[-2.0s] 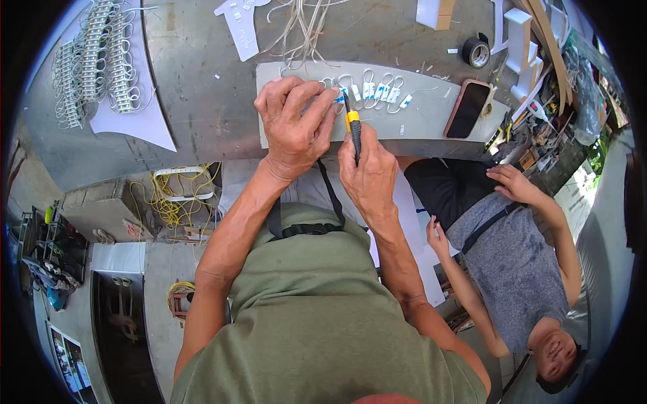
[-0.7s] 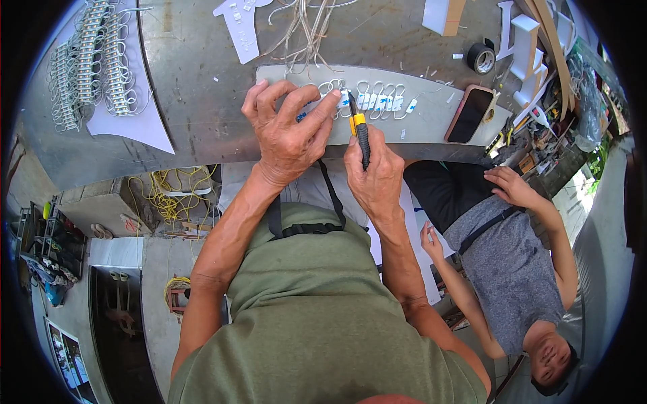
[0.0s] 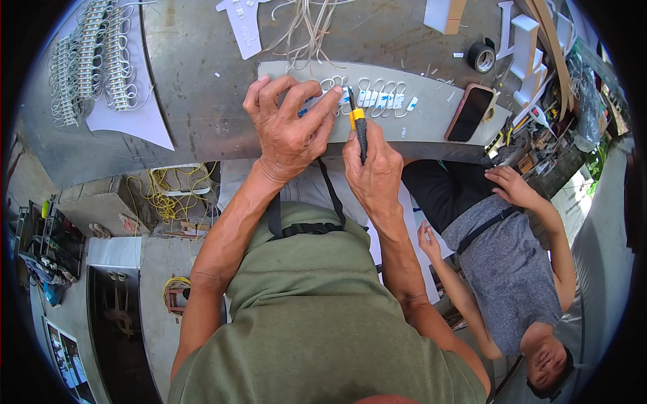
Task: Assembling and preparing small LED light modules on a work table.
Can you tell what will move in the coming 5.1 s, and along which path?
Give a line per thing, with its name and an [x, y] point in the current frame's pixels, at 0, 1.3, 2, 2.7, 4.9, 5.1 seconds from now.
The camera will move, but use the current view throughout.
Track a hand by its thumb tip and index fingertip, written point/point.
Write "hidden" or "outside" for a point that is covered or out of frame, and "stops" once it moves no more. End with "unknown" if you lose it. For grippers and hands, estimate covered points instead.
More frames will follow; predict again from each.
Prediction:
right hand: [352, 136]/[362, 127] [355, 146]/[364, 142] [355, 142]/[363, 128] stops

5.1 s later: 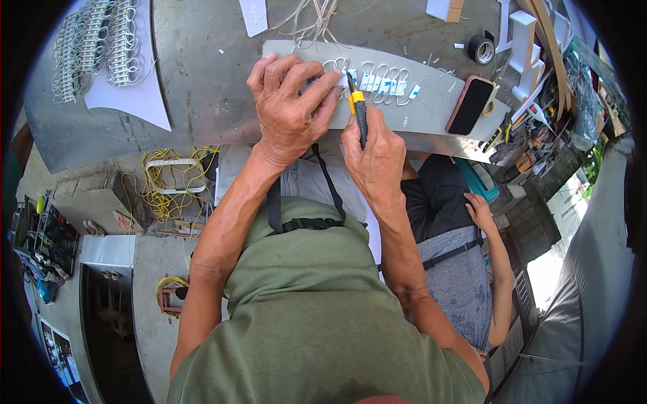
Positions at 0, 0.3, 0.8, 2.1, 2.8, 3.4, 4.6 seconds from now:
yellow and black utility knife: [358, 104] [358, 103] [356, 106] [359, 118] [355, 108] [355, 108] [354, 115]
right hand: [352, 123]/[362, 113] [352, 124]/[362, 114] [351, 128]/[363, 117] [356, 139]/[366, 131] [349, 127]/[358, 113] [347, 127]/[358, 112] [346, 133]/[359, 119]

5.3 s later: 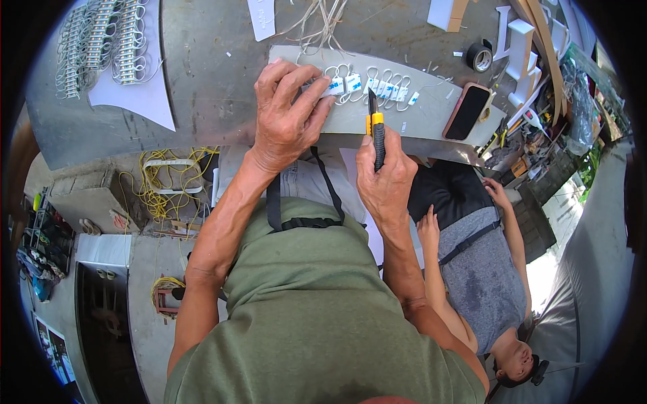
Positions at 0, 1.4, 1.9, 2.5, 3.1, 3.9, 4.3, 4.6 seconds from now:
yellow and black utility knife: [376, 124] [350, 114] [349, 112] [349, 116] [350, 125] [405, 96] [420, 80] [424, 80]
short string of white and blue LED modules: [363, 86] [359, 85] [360, 85] [360, 85] [359, 84] [359, 81] [364, 75] [346, 74]
left hand: [325, 99]/[330, 80] [323, 101]/[328, 84] [324, 101]/[326, 84] [324, 98]/[329, 81] [325, 97]/[329, 81] [317, 94]/[321, 81] [317, 88]/[324, 78] [301, 87]/[307, 75]
right hand: [362, 141]/[373, 128] [343, 132]/[352, 118] [343, 129]/[353, 120] [343, 134]/[354, 129] [345, 143]/[355, 138] [401, 108]/[407, 101] [405, 95]/[419, 93] [406, 97]/[424, 86]

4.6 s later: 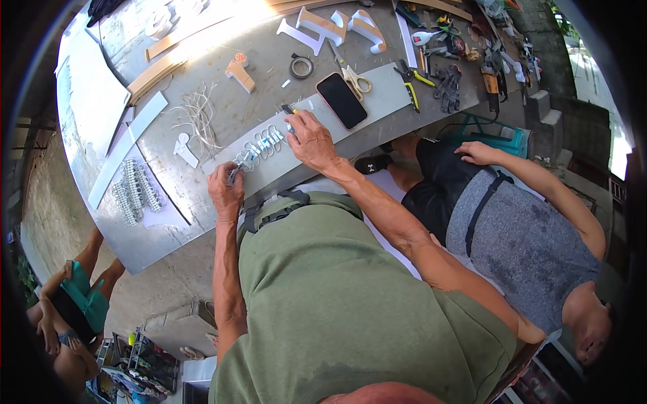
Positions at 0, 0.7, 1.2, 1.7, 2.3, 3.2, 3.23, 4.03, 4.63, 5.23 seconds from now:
yellow and black utility knife: [292, 114] [305, 114] [313, 114] [281, 167] [281, 178] [252, 190] [251, 191] [227, 215] [239, 223] [227, 212]
short string of white and blue LED modules: [259, 148] [235, 162] [258, 147] [255, 148] [252, 155] [239, 163] [238, 163] [215, 189] [215, 187] [216, 184]
left hand: [241, 171]/[236, 163] [235, 187]/[220, 163] [246, 178]/[241, 165] [240, 178]/[230, 169] [248, 183]/[237, 174] [236, 191]/[226, 183] [235, 191]/[225, 184] [216, 213]/[205, 207] stops
right hand: [294, 132]/[295, 117] [261, 151]/[247, 127] [316, 134]/[323, 118] [283, 179]/[289, 162] [278, 190]/[284, 179] [257, 203]/[253, 185] [256, 204]/[252, 186] [235, 226]/[227, 207] [245, 234]/[237, 216] [234, 223]/[227, 206]

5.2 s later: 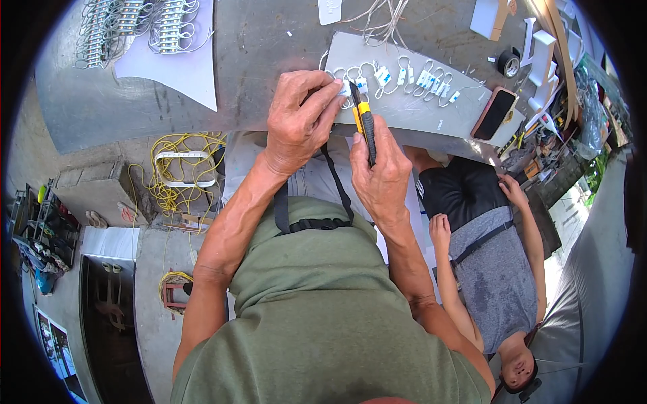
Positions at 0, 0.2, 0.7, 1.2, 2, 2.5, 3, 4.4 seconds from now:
left hand: [339, 99]/[343, 83] [351, 95]/[356, 80] [348, 98]/[353, 81] [348, 97]/[353, 81] [345, 97]/[349, 81] [338, 100]/[342, 85] stops
right hand: [360, 136]/[375, 113] [372, 131]/[386, 109] [364, 134]/[383, 108] [365, 139]/[382, 110] [368, 152]/[382, 124] [367, 139]/[382, 112] stops

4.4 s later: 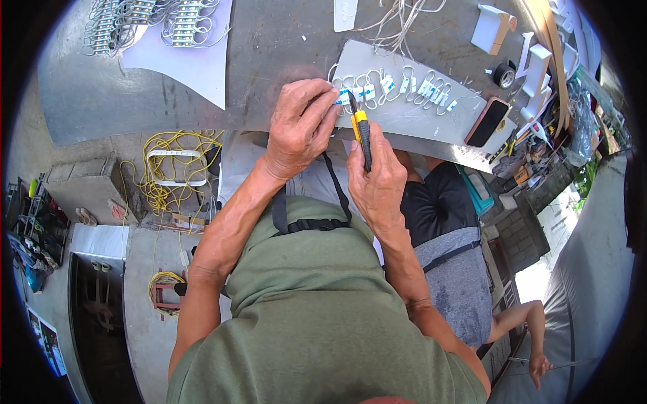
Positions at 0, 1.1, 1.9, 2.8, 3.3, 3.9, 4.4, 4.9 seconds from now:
yellow and black utility knife: [361, 124] [358, 126] [371, 142] [357, 124] [357, 125] [357, 123] [355, 122] [355, 127]
right hand: [356, 145]/[371, 120] [355, 151]/[370, 124] [364, 161]/[377, 136] [355, 146]/[369, 119] [354, 146]/[368, 120] [353, 145]/[369, 119] [352, 144]/[367, 117] [352, 149]/[367, 123]

